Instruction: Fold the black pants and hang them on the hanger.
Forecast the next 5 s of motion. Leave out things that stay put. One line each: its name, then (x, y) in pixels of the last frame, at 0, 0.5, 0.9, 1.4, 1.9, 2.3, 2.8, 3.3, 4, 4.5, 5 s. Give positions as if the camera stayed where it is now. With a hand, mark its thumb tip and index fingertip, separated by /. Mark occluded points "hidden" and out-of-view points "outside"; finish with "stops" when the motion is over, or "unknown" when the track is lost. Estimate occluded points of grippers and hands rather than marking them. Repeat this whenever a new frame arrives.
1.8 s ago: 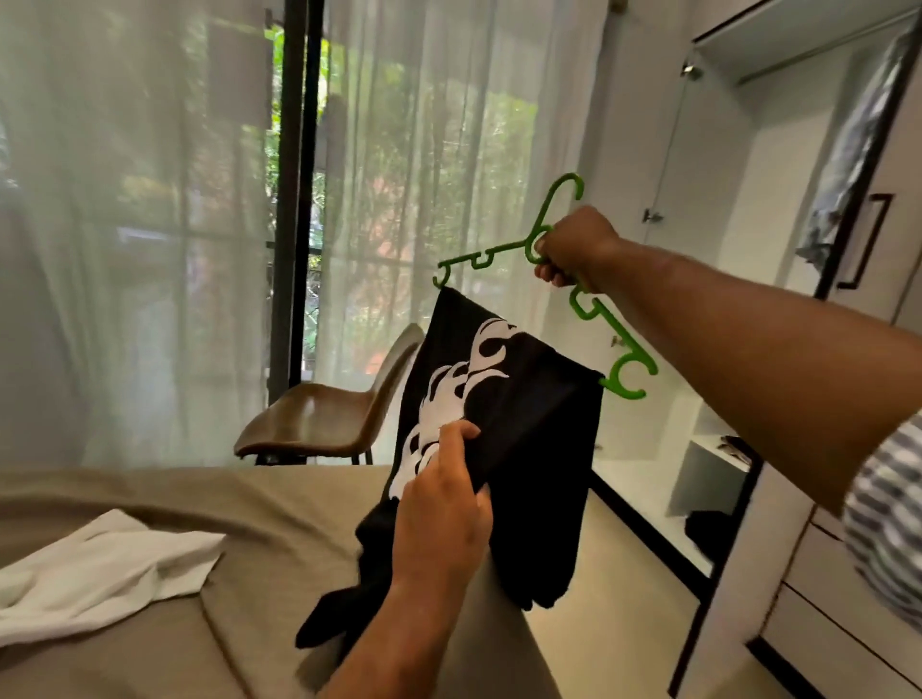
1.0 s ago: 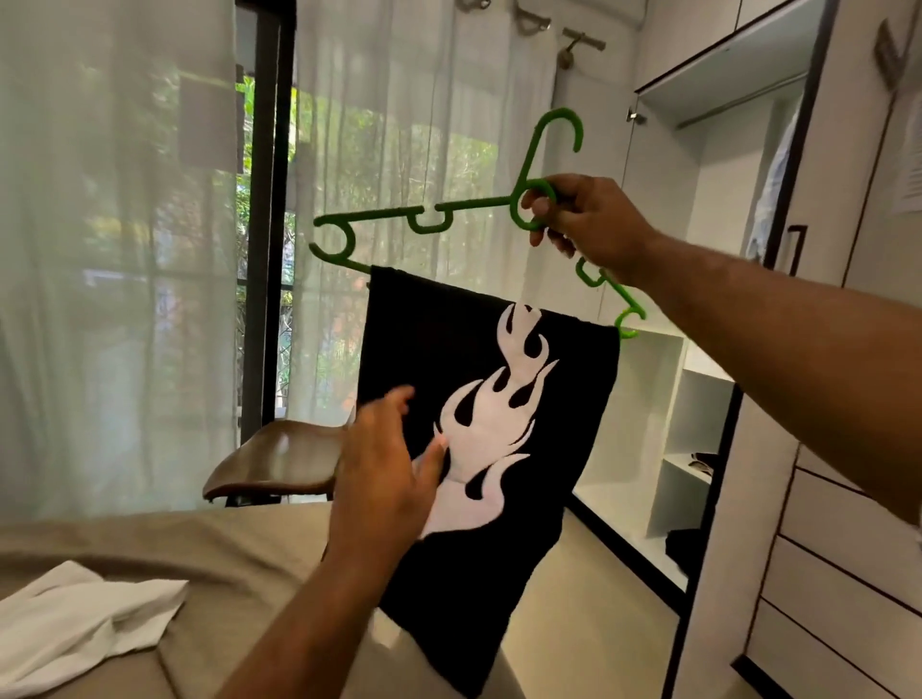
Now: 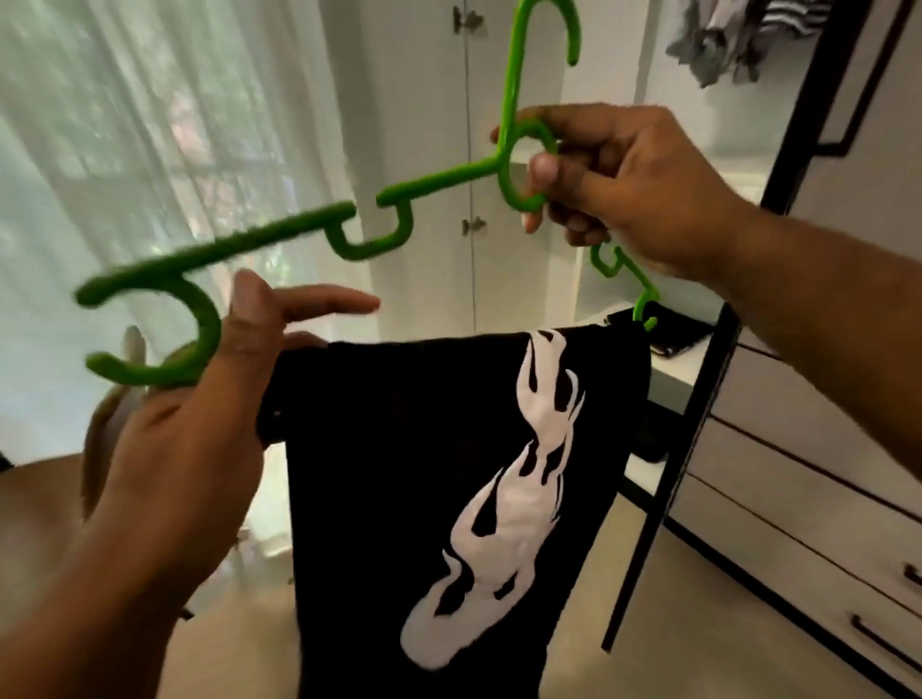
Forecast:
black pants with white flame print: (454, 504) (589, 196) outside (490, 113) (486, 100) (551, 38) outside outside outside outside outside
green plastic hanger: (521, 173) outside outside outside outside outside outside outside outside outside outside
left hand: (257, 278)/(370, 306) outside outside outside outside outside outside outside outside outside outside
right hand: (539, 164)/(513, 130) outside outside outside outside outside outside outside outside outside outside

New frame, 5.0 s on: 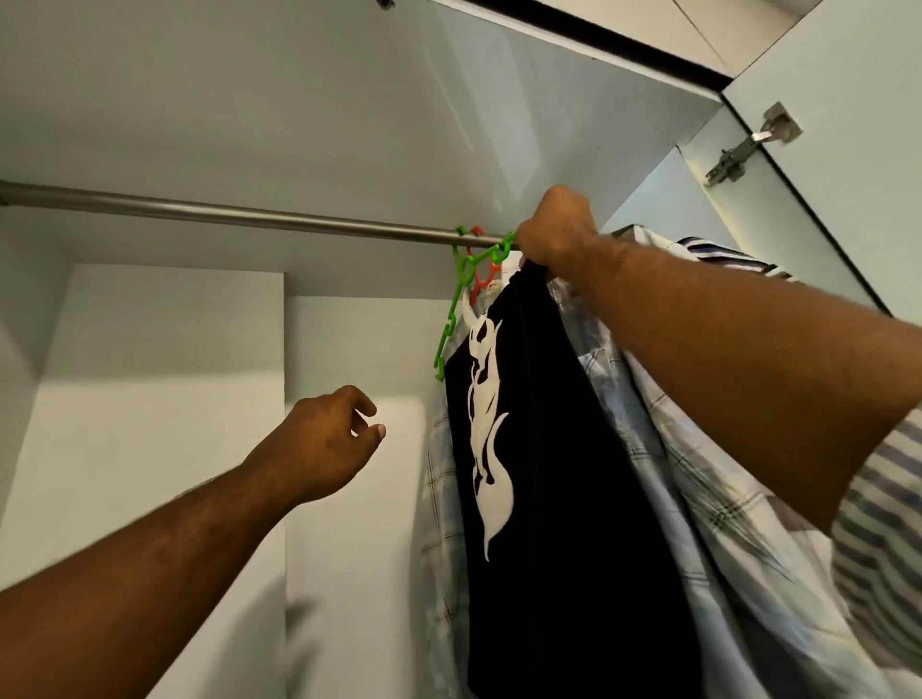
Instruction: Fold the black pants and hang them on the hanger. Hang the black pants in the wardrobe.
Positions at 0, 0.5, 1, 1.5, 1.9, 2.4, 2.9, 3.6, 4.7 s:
black pants with white flame print: (555, 504) (540, 513) (473, 526) (517, 488) (517, 488) hidden hidden hidden hidden
green plastic hanger: (467, 271) (431, 269) (416, 270) (453, 275) (453, 275) hidden hidden hidden hidden
left hand: (381, 418)/(371, 405) (373, 437)/(363, 424) (349, 461)/(342, 445) (459, 644)/(433, 550) outside unknown
right hand: (532, 230)/(535, 228) (491, 229)/(503, 237) (488, 241)/(499, 217) (586, 559)/(570, 444) outside unknown

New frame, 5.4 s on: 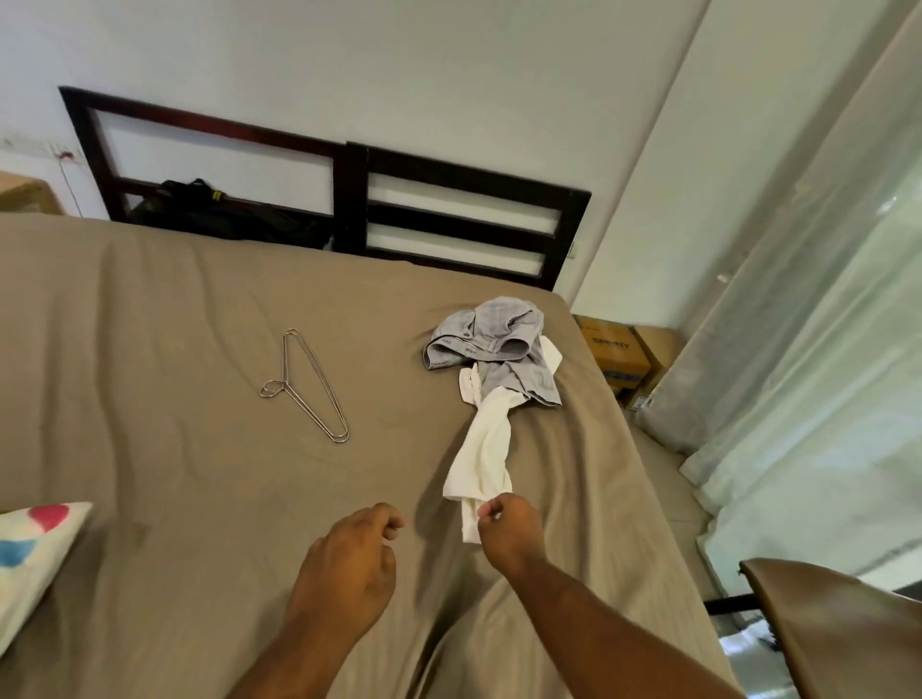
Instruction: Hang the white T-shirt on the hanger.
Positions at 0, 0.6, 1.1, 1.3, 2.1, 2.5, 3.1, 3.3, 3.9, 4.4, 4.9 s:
white Panther T-shirt: (484, 447) (518, 440) (700, 404) (802, 451) (758, 203) (424, 285) (480, 584) (433, 489) (428, 485) outside outside
left hand: (378, 547)/(405, 523) (366, 533)/(395, 508) (741, 393)/(581, 254) (778, 236)/(750, 180) unknown
right hand: (488, 515)/(478, 520) (554, 493)/(546, 500) (893, 40)/outside unknown

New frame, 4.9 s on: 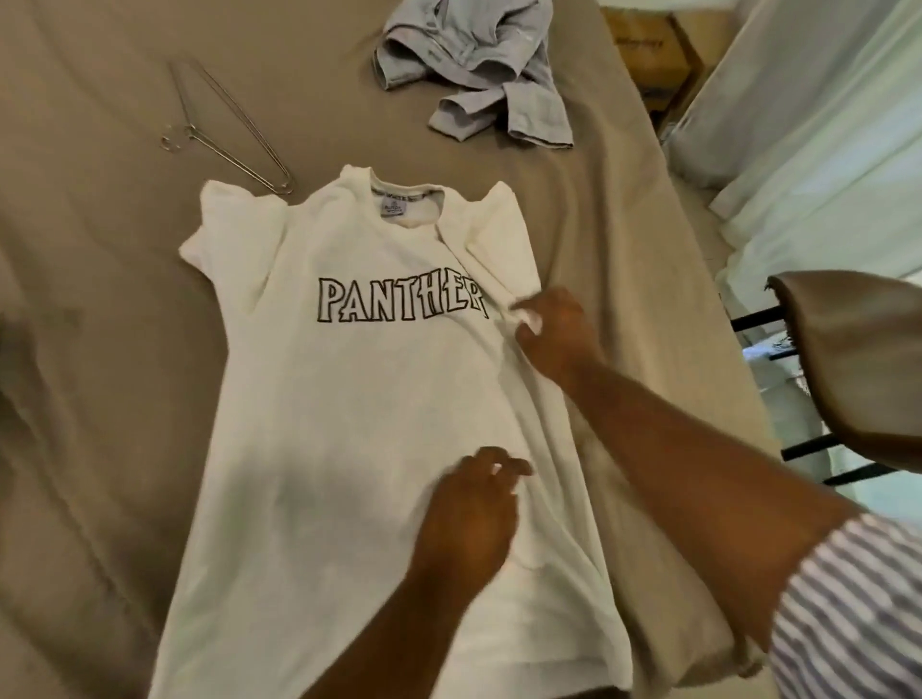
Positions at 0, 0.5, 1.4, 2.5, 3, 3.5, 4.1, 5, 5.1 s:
white Panther T-shirt: (389, 432) (388, 403) (429, 386) stops
metal wire hanger: (219, 130) (219, 130) (219, 130) (219, 130) (206, 125) (116, 152) (122, 299) (560, 319) (572, 355)
metal wire hanger: (217, 133) (217, 133) (217, 133) (217, 133) (205, 129) (121, 155) (148, 288) stops
left hand: (515, 496)/(533, 469) (610, 504)/(590, 467) (390, 439)/(372, 412) (137, 430)/(75, 362) (200, 426)/(107, 332) (197, 424)/(102, 329) (108, 395)/(120, 390) (509, 390)/(537, 414) (524, 396)/(552, 423)
right hand: (518, 323)/(512, 317) (572, 252)/(581, 234) (539, 411)/(525, 388) (159, 476)/(163, 479) (265, 192)/(273, 193) (98, 206)/(116, 211) (180, 359)/(170, 369) (579, 339)/(606, 300) (586, 339)/(585, 313)

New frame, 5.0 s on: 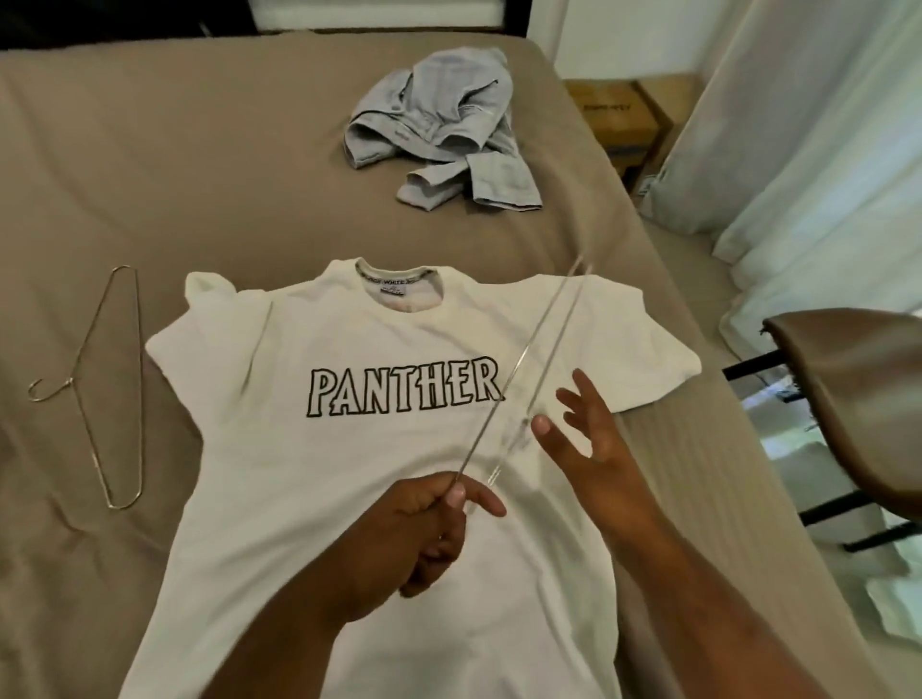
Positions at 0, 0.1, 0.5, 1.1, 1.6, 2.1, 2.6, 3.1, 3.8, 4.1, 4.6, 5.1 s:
white Panther T-shirt: (396, 468) (396, 468) (396, 468) (417, 475) (404, 483) (403, 506) (389, 481) hidden hidden hidden hidden hidden
metal wire hanger: (519, 396) (537, 433) (633, 364) (631, 317) (437, 229) (395, 337) (446, 197) hidden hidden hidden hidden hidden
left hand: (462, 482)/(497, 508) (479, 489)/(514, 519) (435, 364)/(446, 370) (344, 296)/(337, 296) (292, 311)/(295, 258) (271, 313)/(285, 253) (266, 181)/(284, 80) unknown
right hand: (538, 419)/(570, 370) (547, 417)/(550, 384) (620, 396)/(594, 401) (591, 357)/(563, 356) (446, 290)/(433, 299) (458, 352)/(464, 365) (378, 218)/(383, 183) unknown

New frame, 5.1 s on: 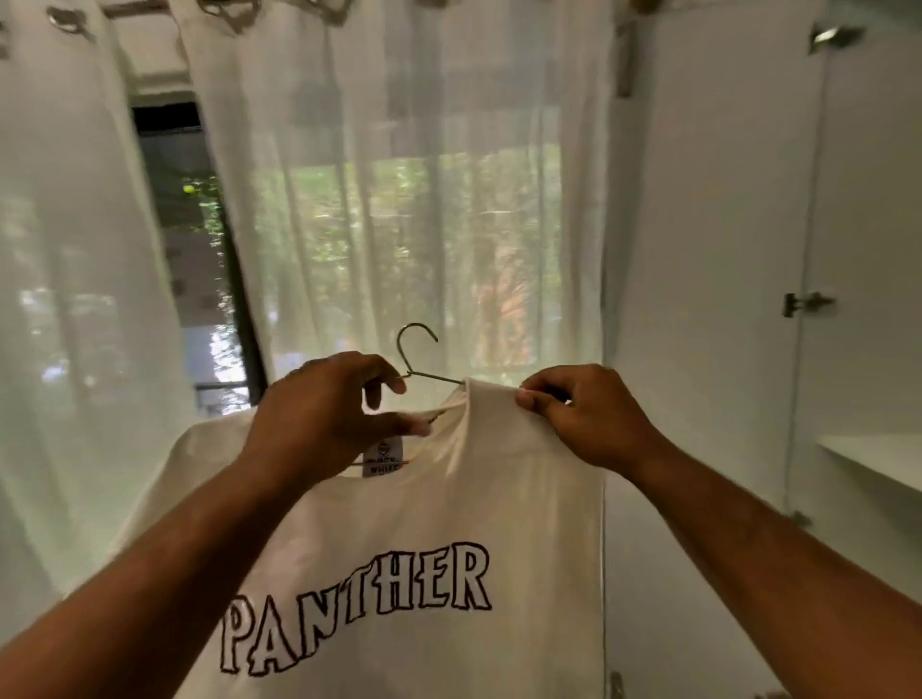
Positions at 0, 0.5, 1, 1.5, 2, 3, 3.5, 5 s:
white Panther T-shirt: (389, 591) (653, 426) (768, 367) outside outside outside outside hidden
metal wire hanger: (415, 379) (660, 300) (789, 247) outside outside outside hidden hidden
left hand: (429, 417)/(401, 398) (625, 308)/(625, 294) (782, 261)/(748, 260) (921, 152)/(916, 155) outside outside outside (644, 322)/(645, 298)
right hand: (518, 394)/(515, 399) (784, 326)/(792, 341) (917, 251)/(908, 267) outside outside outside outside (689, 318)/(688, 297)

